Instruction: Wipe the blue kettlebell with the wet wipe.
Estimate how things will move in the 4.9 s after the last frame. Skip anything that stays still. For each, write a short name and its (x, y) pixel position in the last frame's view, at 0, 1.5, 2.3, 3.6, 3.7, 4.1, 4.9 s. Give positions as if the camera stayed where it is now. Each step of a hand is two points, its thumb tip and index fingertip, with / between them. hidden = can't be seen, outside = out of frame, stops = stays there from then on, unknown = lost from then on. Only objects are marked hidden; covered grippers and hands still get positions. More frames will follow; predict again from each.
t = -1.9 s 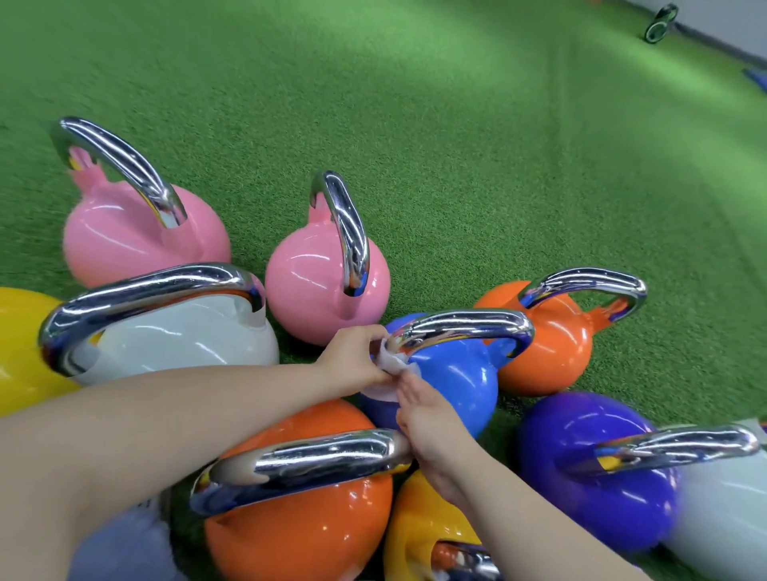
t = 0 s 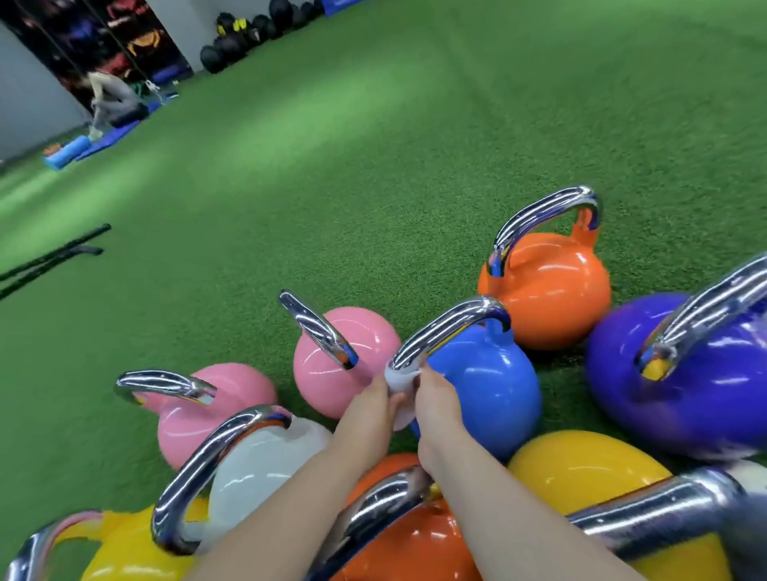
white wet wipe: (401, 386) (430, 334) (433, 327) (467, 312) (486, 306) (540, 330) (498, 348)
left hand: (400, 388)/(399, 374) (392, 337)/(404, 306) (360, 330)/(375, 330) (377, 334)/(400, 335) (375, 336)/(396, 335) (382, 335)/(405, 352) (390, 325)/(409, 341)
right hand: (419, 365)/(406, 374) (422, 329)/(408, 351) (416, 320)/(428, 343) (409, 301)/(449, 293) (454, 276)/(470, 301) (528, 306)/(514, 316) (484, 331)/(493, 330)

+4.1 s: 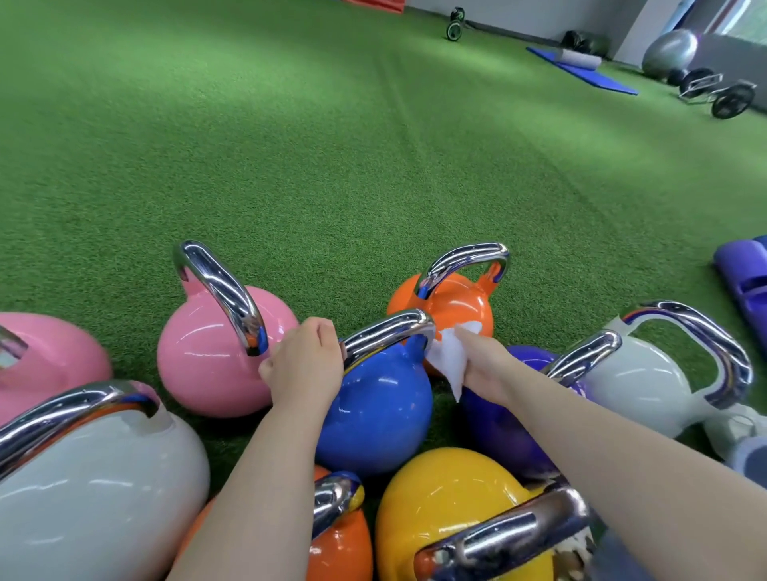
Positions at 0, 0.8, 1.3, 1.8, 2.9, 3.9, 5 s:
white wet wipe: (451, 355) (413, 363) (421, 341) (420, 343) (426, 321) (408, 323) (337, 372)
left hand: (315, 324)/(335, 348) (323, 316)/(337, 338) (319, 318)/(334, 344) (322, 316)/(337, 337) (314, 329)/(339, 331) (316, 324)/(333, 330) (279, 338)/(290, 339)
right hand: (447, 331)/(429, 337) (403, 345)/(412, 345) (396, 344)/(398, 342) (402, 339)/(398, 348) (426, 280)/(408, 324) (379, 293)/(392, 319) (307, 341)/(342, 352)

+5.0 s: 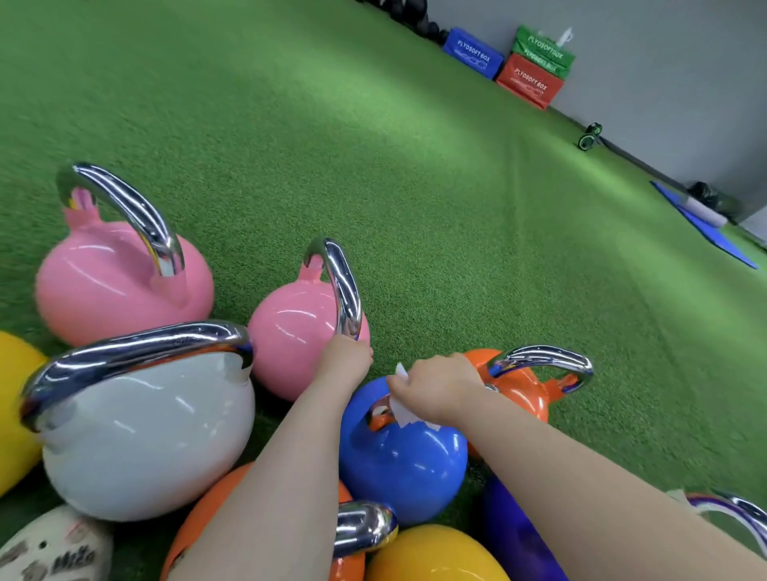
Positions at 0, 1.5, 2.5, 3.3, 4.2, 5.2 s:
white wet wipe: (405, 407) (422, 419) (504, 404) (379, 412) (414, 406) (375, 421)
left hand: (362, 351)/(370, 356) (465, 375)/(442, 408) (495, 403)/(490, 384) (412, 431)/(396, 400) (434, 410)/(424, 401) (401, 449)/(384, 413)
right hand: (392, 368)/(415, 391) (410, 475)/(428, 410) (408, 460)/(436, 407) (405, 477)/(431, 406) stops

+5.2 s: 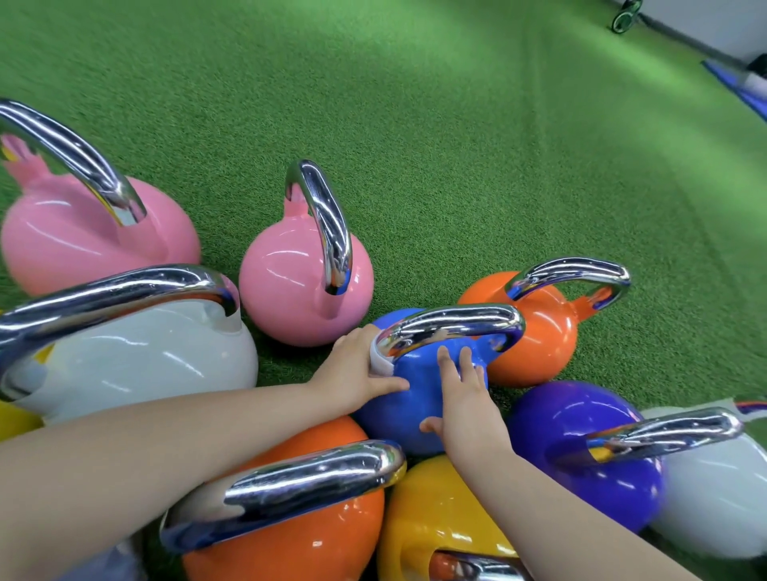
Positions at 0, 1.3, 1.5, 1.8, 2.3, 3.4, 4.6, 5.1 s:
white wet wipe: (380, 358) (391, 361) (388, 359) (390, 361) (429, 327) (491, 364) (481, 359) (482, 341)
left hand: (411, 384)/(389, 349) (404, 367)/(398, 357) (400, 366)/(393, 366) (397, 379)/(403, 371) (441, 338)/(424, 331) (495, 358)/(503, 318) (479, 262)/(472, 265) (473, 261)/(470, 264)
right hand: (416, 415)/(443, 338) (417, 415)/(442, 336) (416, 415)/(441, 336) (418, 417)/(442, 336) (431, 398)/(443, 335) (539, 349)/(549, 332) (487, 351)/(474, 343) (472, 331)/(481, 341)

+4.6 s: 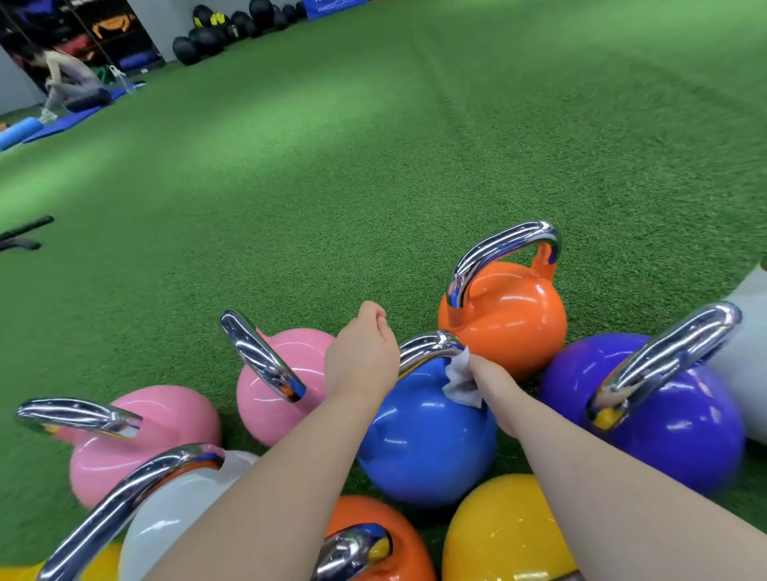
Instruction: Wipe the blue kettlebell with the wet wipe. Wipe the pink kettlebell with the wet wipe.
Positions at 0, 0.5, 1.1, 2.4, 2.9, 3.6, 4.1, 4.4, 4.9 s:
white wet wipe: (461, 379) (455, 360) hidden (384, 474) (221, 318) (224, 314) (238, 331) (250, 338) (259, 337)
left hand: (379, 312)/(383, 314) (375, 314)/(381, 314) (372, 318)/(379, 317) (310, 296)/(322, 291) (176, 280)/(198, 291) (192, 330)/(188, 318) (243, 334)/(248, 323) (258, 347)/(247, 347) (261, 342)/(258, 354)
right hand: (460, 369)/(449, 367) (437, 358)/(458, 359) (371, 429)/(357, 405) (392, 459)/(381, 445) (203, 319)/(218, 335) (229, 295)/(235, 299) (238, 308)/(250, 315) (238, 309)/(264, 328) (275, 331)/(274, 341)

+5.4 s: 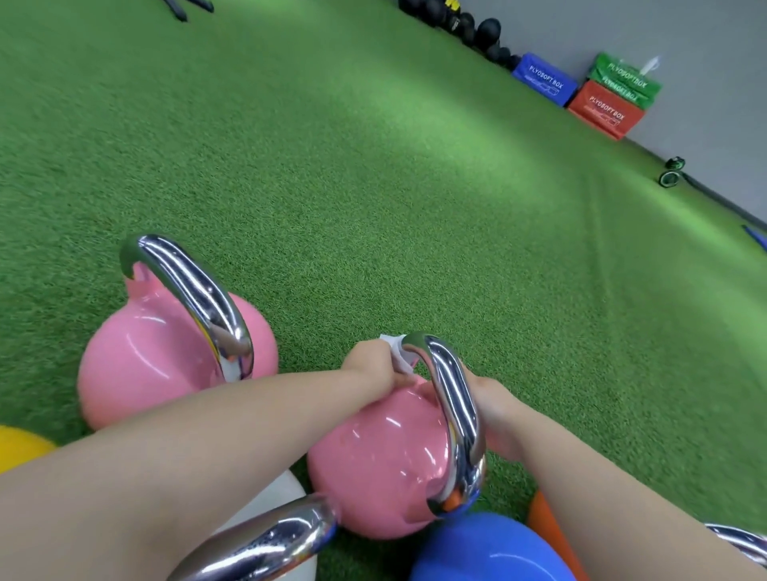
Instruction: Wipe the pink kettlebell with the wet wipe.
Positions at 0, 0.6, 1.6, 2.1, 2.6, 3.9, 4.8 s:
white wet wipe: (398, 352) (408, 354) (383, 391) (404, 386) (380, 386) (462, 362) (478, 445)
left hand: (422, 380)/(407, 375) (423, 380)/(419, 372) (405, 405)/(393, 399) (422, 393)/(408, 378) (365, 359)/(383, 347) (454, 364)/(452, 377) (431, 442)/(488, 437)
right hand: (431, 374)/(427, 409) (449, 358)/(427, 402) (448, 365)/(426, 409) (461, 372)/(429, 407) (488, 382)/(445, 406) (509, 376)/(457, 390) (543, 451)/(503, 444)

